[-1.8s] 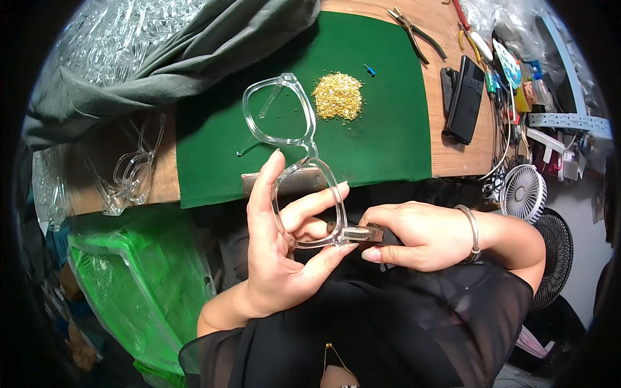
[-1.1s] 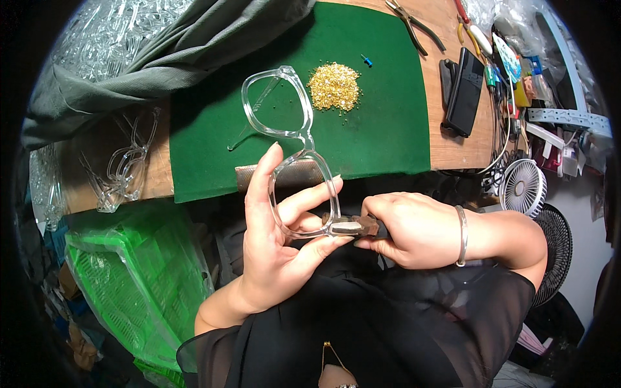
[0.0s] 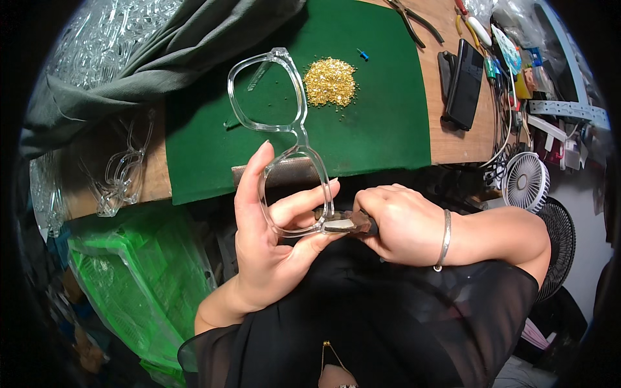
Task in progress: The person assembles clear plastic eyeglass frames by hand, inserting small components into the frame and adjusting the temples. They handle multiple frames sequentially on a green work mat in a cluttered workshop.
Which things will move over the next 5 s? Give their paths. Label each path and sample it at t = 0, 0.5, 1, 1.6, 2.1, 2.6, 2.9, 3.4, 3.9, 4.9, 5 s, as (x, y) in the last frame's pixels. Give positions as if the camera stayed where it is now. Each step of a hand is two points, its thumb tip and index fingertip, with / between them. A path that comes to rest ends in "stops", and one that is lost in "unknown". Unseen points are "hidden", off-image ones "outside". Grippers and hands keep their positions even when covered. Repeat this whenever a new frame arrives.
clear plastic eyeglass frame: (300, 138) (286, 131) (282, 131) (246, 137) (268, 130) (290, 133) (296, 142) (305, 142) (315, 143) stops
rusty wide-jaw pliers: (361, 224) (366, 221) (358, 217) (373, 137) (349, 119) (391, 219) (403, 238) (403, 238) (404, 226) (401, 232) (402, 231)
left hand: (331, 233)/(264, 146) (328, 229)/(248, 138) (333, 225)/(237, 140) (294, 220)/(206, 146) (329, 224)/(226, 135) (336, 224)/(252, 145) (336, 236)/(252, 152) (340, 236)/(256, 152) (346, 243)/(268, 155) unknown
right hand: (358, 234)/(366, 220) (358, 249)/(357, 232) (352, 231)/(357, 216) (364, 155)/(368, 138) (348, 131)/(351, 118) (337, 215)/(340, 200) (339, 236)/(342, 220) (344, 241)/(341, 227) (348, 243)/(348, 228) (348, 237)/(347, 229) (347, 238)/(348, 229)

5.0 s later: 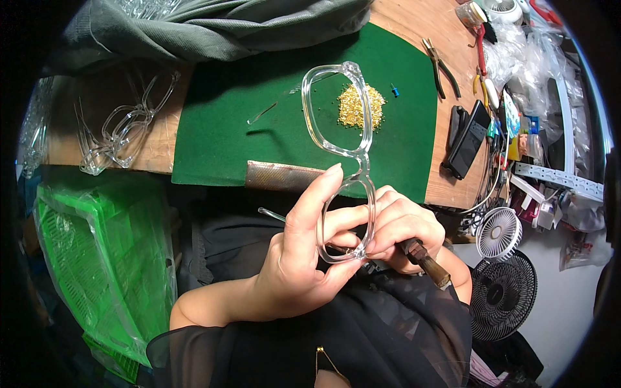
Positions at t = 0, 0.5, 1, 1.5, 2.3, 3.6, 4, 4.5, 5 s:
clear plastic eyeglass frame: (363, 165) (363, 167) (364, 167) (363, 173) (385, 194) (394, 198) (392, 194) (397, 202) (395, 201)
rusty wide-jaw pliers: (417, 253) (408, 266) (417, 260) (413, 237) (384, 246) (378, 251) stops
left hand: (360, 257)/(325, 164) (364, 257)/(328, 168) (365, 261)/(330, 165) (360, 268)/(328, 166) (358, 265)/(347, 191) (362, 265)/(369, 199) (361, 266)/(366, 198) (359, 268)/(371, 208) (357, 260)/(371, 202)
right hand: (364, 253)/(372, 244) (359, 256)/(368, 246) (364, 260)/(369, 247) (379, 235)/(385, 222) (381, 243)/(380, 222) (371, 251)/(376, 231) (368, 247)/(378, 232) stops

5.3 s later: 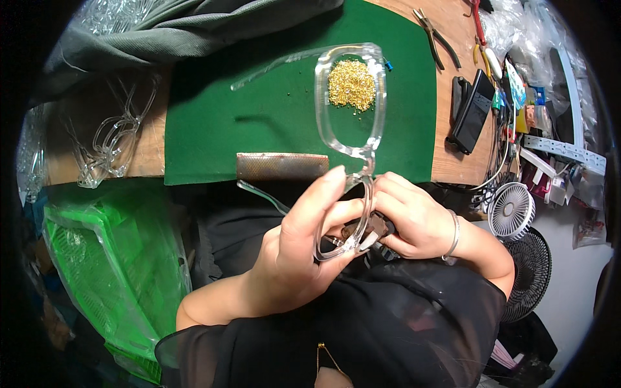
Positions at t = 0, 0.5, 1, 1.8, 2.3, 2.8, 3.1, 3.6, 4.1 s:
clear plastic eyeglass frame: (368, 166) (297, 136) (212, 206) (219, 298) (234, 304) (241, 285) (220, 287) (254, 275) (172, 197)
rusty wide-jaw pliers: (376, 229) (413, 196) (352, 185) (297, 253) (291, 254) (282, 252) (281, 253) (283, 250) (382, 172)
left hand: (357, 247)/(332, 168) (342, 229)/(272, 149) (156, 217)/(208, 95) (220, 384)/(139, 327) outside/(165, 357) (229, 359)/(171, 311) (190, 354)/(113, 298) (243, 337)/(180, 282) (114, 205)/(132, 118)
right hand: (371, 230)/(370, 213) (373, 219)/(366, 203) (320, 218)/(316, 208) (292, 288)/(279, 291) (289, 289)/(287, 300) (277, 285)/(290, 298) (281, 283)/(280, 299) (278, 282)/(278, 297) (363, 197)/(349, 193)

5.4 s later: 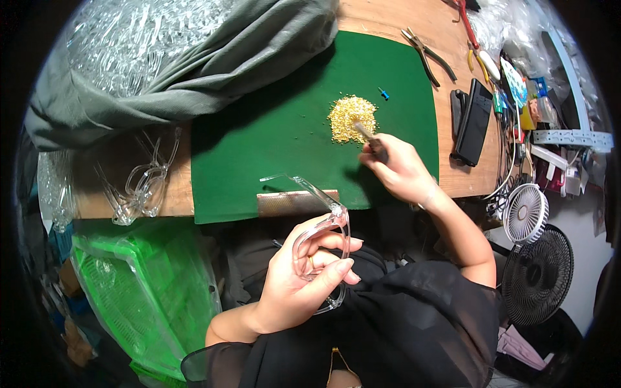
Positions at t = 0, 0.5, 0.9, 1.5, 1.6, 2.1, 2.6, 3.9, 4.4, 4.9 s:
clear plastic eyeglass frame: (338, 247) (356, 264) (359, 268) (360, 269) (360, 270) (358, 272) (360, 267) (337, 276) (338, 278) (341, 283)
rusty wide-jaw pliers: (376, 146) (414, 264) (421, 256) (421, 247) (421, 248) (417, 239) (408, 229) (380, 255) (377, 251) (376, 257)
left hand: (345, 263)/(337, 214) (361, 284)/(358, 237) (361, 288)/(362, 243) (360, 297)/(360, 248) (359, 292)/(361, 246) (359, 291)/(360, 246) (359, 289)/(360, 243) (345, 294)/(352, 262) stops
right hand: (363, 160)/(368, 154) (363, 252)/(369, 240) (366, 256)/(372, 243) (368, 259)/(372, 245) (369, 260)/(373, 244) (370, 253)/(375, 239) (365, 245)/(370, 233) (376, 269)/(382, 253) (376, 254)/(375, 237) (377, 258)/(375, 240)

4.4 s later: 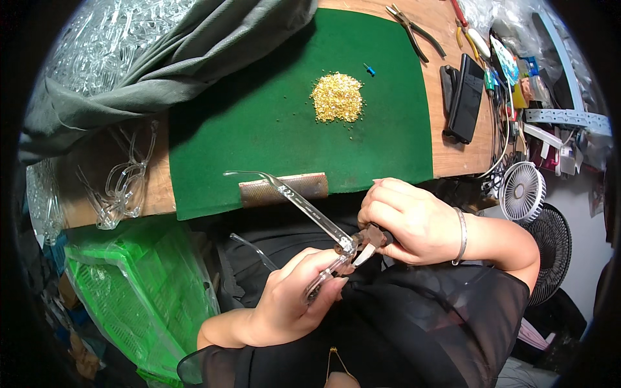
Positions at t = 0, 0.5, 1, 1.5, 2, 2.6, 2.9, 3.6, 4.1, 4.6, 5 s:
clear plastic eyeglass frame: (332, 270) (335, 274) (332, 269) (331, 268) (327, 261) (323, 250) (331, 244) (354, 253) (354, 256) (350, 257) (340, 262)
rusty wide-jaw pliers: (373, 238) (371, 244) (373, 241) (367, 236) (364, 232) (357, 132) (376, 138) (419, 234) (418, 231) (412, 224) (387, 226)
left hand: (340, 283)/(344, 255) (338, 283)/(346, 256) (339, 282)/(344, 252) (337, 280)/(343, 247) (338, 277)/(342, 246) (331, 271)/(325, 218) (340, 266)/(336, 217) (357, 279)/(360, 231) (353, 282)/(358, 234) (351, 283)/(357, 238) (342, 286)/(349, 246)
right hand: (372, 240)/(369, 223) (373, 245)/(370, 226) (371, 238)/(377, 224) (376, 236)/(365, 214) (372, 231)/(364, 214) (353, 141)/(360, 128) (361, 155)/(365, 146) (362, 244)/(366, 230) (362, 247)/(364, 231) (362, 250)/(362, 227) (381, 230)/(381, 219)

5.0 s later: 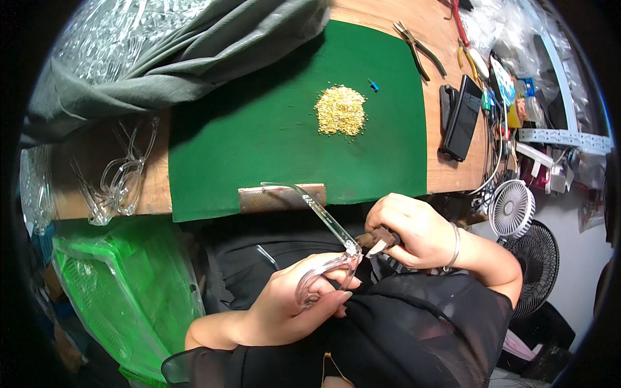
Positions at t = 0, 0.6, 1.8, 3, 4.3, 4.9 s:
clear plastic eyeglass frame: (338, 272) (335, 279) (333, 287) (318, 290) (318, 282) (304, 299)
rusty wide-jaw pliers: (383, 239) (373, 251) (370, 258) (356, 268) (353, 255) (378, 169)
left hand: (339, 295)/(347, 256) (336, 299)/(346, 268) (332, 288)/(348, 273) (317, 284)/(330, 279) (325, 298)/(334, 270) (293, 308)/(316, 240)
right hand: (377, 242)/(378, 231) (372, 255)/(367, 236) (373, 252)/(374, 239) (362, 258)/(372, 245) (363, 252)/(360, 239) (365, 190)/(360, 166)

